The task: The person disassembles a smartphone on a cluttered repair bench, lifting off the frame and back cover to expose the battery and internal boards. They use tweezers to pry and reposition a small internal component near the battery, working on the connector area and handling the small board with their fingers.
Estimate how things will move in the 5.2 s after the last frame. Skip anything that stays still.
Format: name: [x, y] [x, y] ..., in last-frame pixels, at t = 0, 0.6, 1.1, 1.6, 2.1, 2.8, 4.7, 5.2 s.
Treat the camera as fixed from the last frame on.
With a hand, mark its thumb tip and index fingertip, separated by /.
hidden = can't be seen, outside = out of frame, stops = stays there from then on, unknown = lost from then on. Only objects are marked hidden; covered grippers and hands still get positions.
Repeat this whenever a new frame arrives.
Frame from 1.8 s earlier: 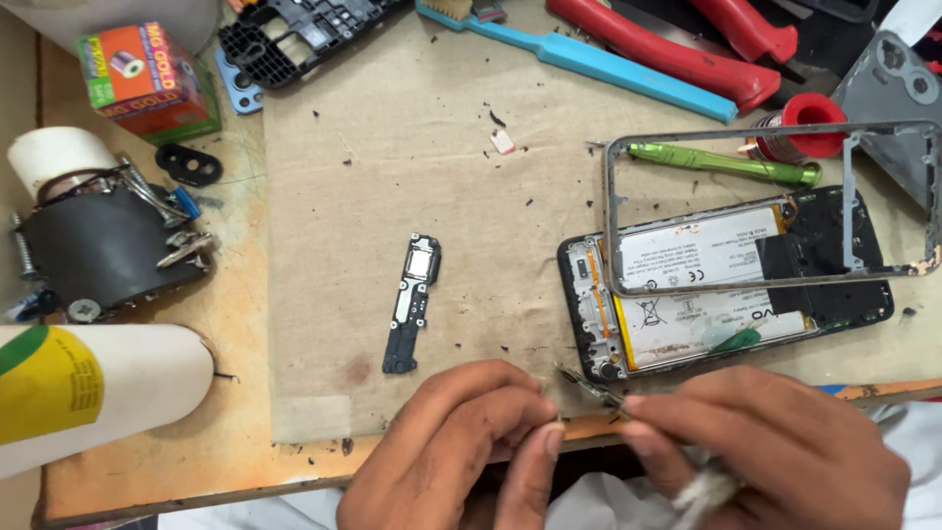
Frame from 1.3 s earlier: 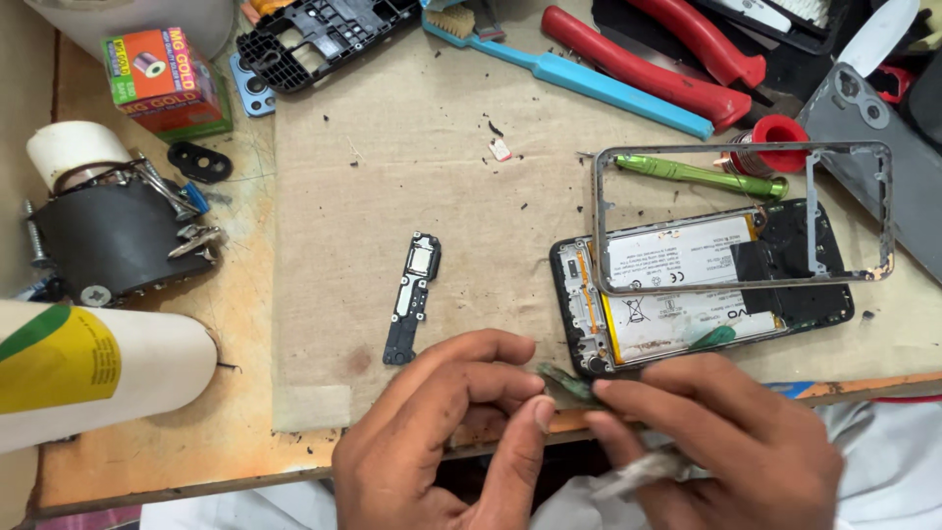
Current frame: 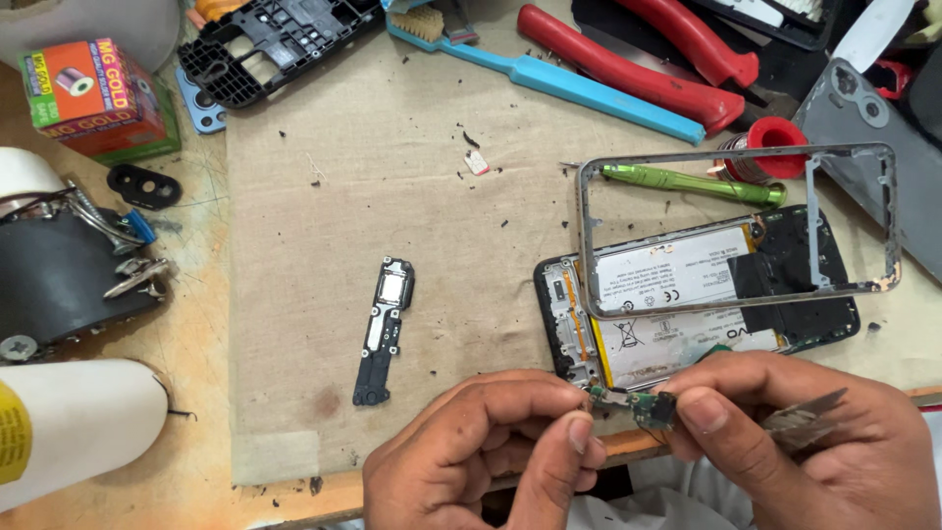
small green circuit board: [633, 403] [621, 416] [627, 440] [624, 443] [625, 444] [641, 410] [722, 431] [729, 440]
metal tweezers: [798, 421] [771, 440] [755, 408] [796, 392] [796, 399] [834, 445] [782, 417] [784, 426]
left hand: [570, 415]/[569, 401] [574, 420]/[569, 408] [583, 429]/[571, 419] [575, 431]/[567, 417] [574, 430]/[567, 413] [506, 377]/[485, 363] unknown
right hand: [699, 402]/[685, 389] [681, 428]/[676, 411] [682, 415]/[673, 416] [723, 402]/[687, 412] [708, 407]/[673, 414] [693, 426]/[697, 374] [841, 430]/[830, 430] [798, 432]/[831, 434]

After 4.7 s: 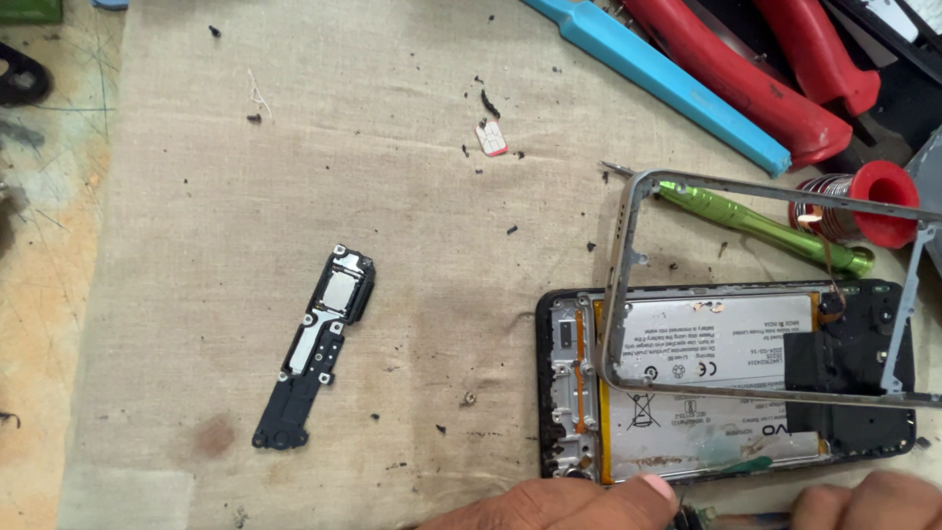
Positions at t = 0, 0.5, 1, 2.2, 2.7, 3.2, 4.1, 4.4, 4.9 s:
small green circuit board: [687, 518] outside hidden outside outside outside outside outside outside
metal tweezers: [758, 520] outside outside outside outside outside outside outside outside

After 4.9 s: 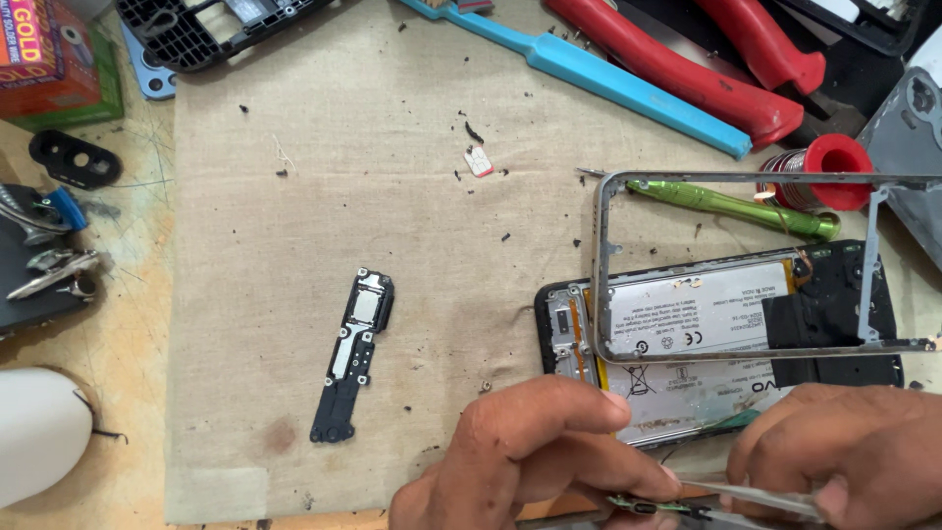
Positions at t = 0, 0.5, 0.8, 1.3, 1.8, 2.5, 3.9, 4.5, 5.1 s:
small green circuit board: [655, 506] [698, 495] [684, 486] [675, 475] [691, 495] [696, 498] [697, 510] [692, 520] [692, 525]
metal tweezers: [780, 509] [717, 513] [747, 515] [787, 497] [840, 505] [847, 518] [851, 508] outside hidden
left hand: [649, 494]/[591, 401] [638, 490]/[603, 398] [634, 488]/[597, 385] [631, 484]/[560, 422] [651, 491]/[585, 456] [660, 484]/[600, 461] [652, 493]/[617, 449] [659, 504]/[618, 438] [662, 519]/[670, 488]
right hand: [830, 515]/[809, 515] outside outside/[813, 526] [790, 510]/[769, 478] [788, 514]/[831, 475] outside/[857, 494] [815, 529]/[843, 485] outside/[935, 463] outside

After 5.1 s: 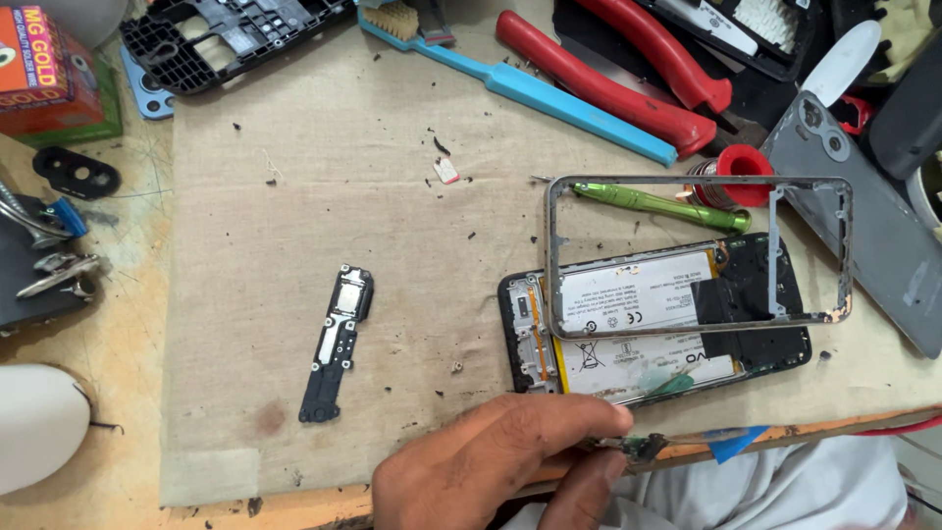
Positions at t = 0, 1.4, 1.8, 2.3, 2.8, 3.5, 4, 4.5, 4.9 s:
small green circuit board: [630, 445] [539, 430] [525, 378] [527, 388] [535, 380] stops
metal tweezers: hidden [746, 486] [787, 419] [722, 412] [719, 421] [688, 441] [698, 439] [702, 443] [704, 449]
tiny metal component: [459, 361] [459, 361] [459, 361] [459, 361] [459, 361] hidden hidden hidden [564, 462]
left hand: [612, 453]/[614, 420] [545, 454]/[491, 375] [533, 421]/[494, 345] [527, 455]/[503, 336] [535, 445]/[516, 329] [502, 457]/[488, 322] [460, 385]/[441, 371] [499, 430]/[494, 415] [549, 470]/[535, 454]
right hand: [770, 528]/[803, 490] [645, 505]/[656, 455] [691, 425]/[741, 426] [631, 413]/[673, 404] [628, 407]/[660, 393] [619, 429]/[624, 407] [623, 416]/[634, 407] [624, 420]/[645, 411] [619, 418]/[646, 410]

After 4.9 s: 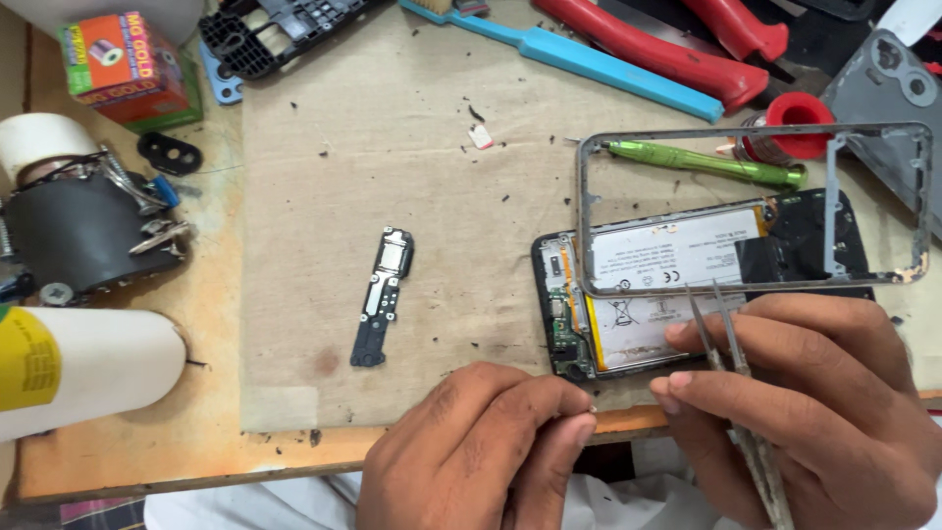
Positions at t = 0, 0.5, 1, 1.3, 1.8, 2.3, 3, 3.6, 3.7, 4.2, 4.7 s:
small green circuit board: [564, 334] [564, 334] [564, 334] [564, 334] [564, 334] [564, 334] [564, 334] [564, 334] [564, 334] [586, 326] [602, 330]
metal tweezers: [745, 405] [704, 430] [682, 467] [690, 441] [699, 431] [697, 425] [695, 429] [700, 402] [677, 379] [674, 330] [700, 320]
tiny metal component: [593, 409] [628, 446] [622, 447] [618, 447] [615, 437] [612, 430] [614, 435] hidden hidden hidden hidden
left hand: [579, 418]/[564, 401] [615, 456]/[596, 444] [610, 482]/[602, 463] [606, 475]/[600, 445] [600, 451]/[599, 430] [599, 432]/[597, 418] [602, 445]/[593, 433] [570, 447]/[552, 458] [546, 425]/[529, 437] [519, 398]/[512, 397] [526, 372]/[520, 372]
right hand: [656, 375]/[681, 363] [648, 472]/[674, 450] [639, 512]/[650, 484] [625, 485]/[672, 470] [620, 469]/[679, 453] [629, 473]/[687, 451] [618, 476]/[680, 457] [592, 441]/[659, 425] [581, 408]/[636, 370] [579, 366]/[624, 287] [612, 361]/[669, 283]

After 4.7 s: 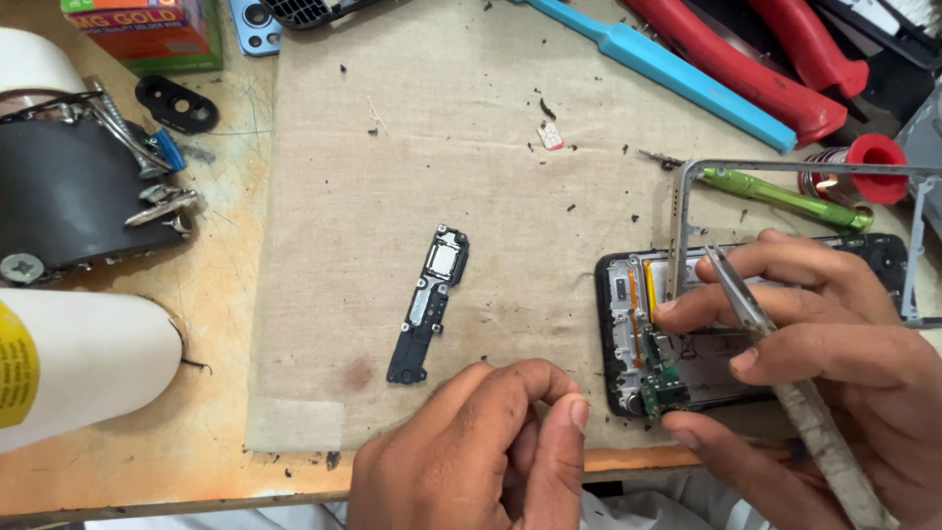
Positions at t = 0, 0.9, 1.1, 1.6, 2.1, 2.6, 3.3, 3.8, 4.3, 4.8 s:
metal tweezers: [787, 380] [785, 380] [783, 378] [783, 374] [786, 375] [789, 372] [783, 377] [781, 379] [780, 378] [837, 379]
tiny metal component: hidden hidden [568, 371] hidden hidden hidden [675, 371] hidden hidden hidden
left hand: [573, 408]/[561, 406] [556, 392]/[548, 371] [540, 394]/[541, 358] [570, 411]/[558, 352] [573, 395]/[569, 361] [629, 408]/[627, 361] [664, 401]/[648, 362] [646, 434]/[626, 378] [643, 432]/[633, 318] [644, 439]/[633, 327]
right hand: [671, 407]/[762, 339] [666, 406]/[761, 345] [666, 409]/[756, 349] [664, 409]/[751, 354] [663, 413]/[756, 372] [665, 413]/[761, 373] [670, 416]/[757, 381] [665, 417]/[753, 364] [665, 420]/[746, 363] [708, 419]/[797, 380]

